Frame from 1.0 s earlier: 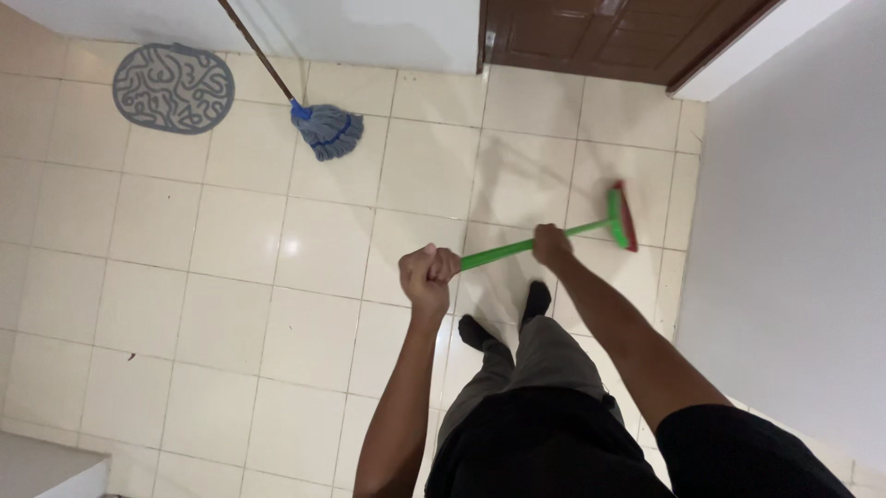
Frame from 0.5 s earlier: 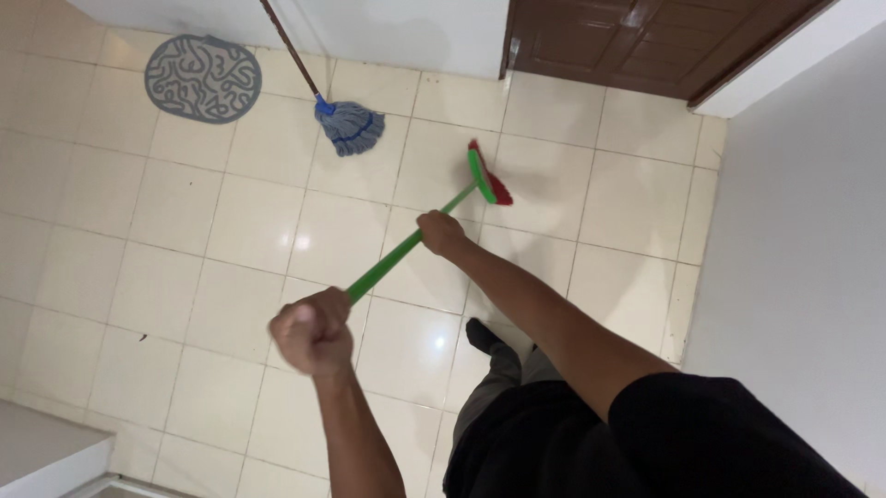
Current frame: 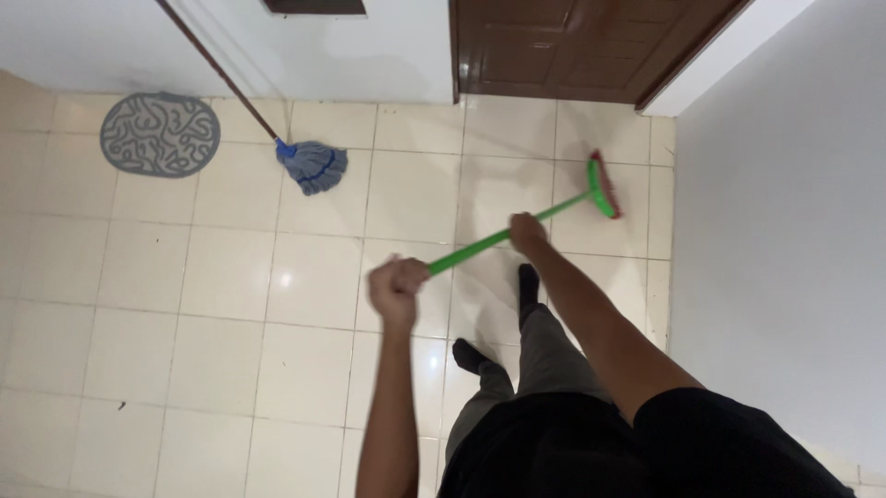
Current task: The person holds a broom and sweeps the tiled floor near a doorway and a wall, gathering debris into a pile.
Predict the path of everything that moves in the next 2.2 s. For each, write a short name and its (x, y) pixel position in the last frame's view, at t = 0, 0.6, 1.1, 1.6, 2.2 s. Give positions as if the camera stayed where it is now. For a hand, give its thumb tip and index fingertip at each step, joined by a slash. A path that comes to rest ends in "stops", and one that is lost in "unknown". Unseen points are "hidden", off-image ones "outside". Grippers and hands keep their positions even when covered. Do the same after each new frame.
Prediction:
green broom with red bristles: (504, 237) (437, 223) (471, 172) (567, 151) (377, 121)
left hand: (389, 260)/(402, 291) (350, 248)/(345, 288) (334, 192)/(350, 228) (496, 141)/(491, 175) (201, 125)/(230, 169)
right hand: (511, 229)/(514, 227) (445, 223)/(448, 215) (475, 183)/(478, 179) (559, 166)/(564, 162) (397, 143)/(398, 144)

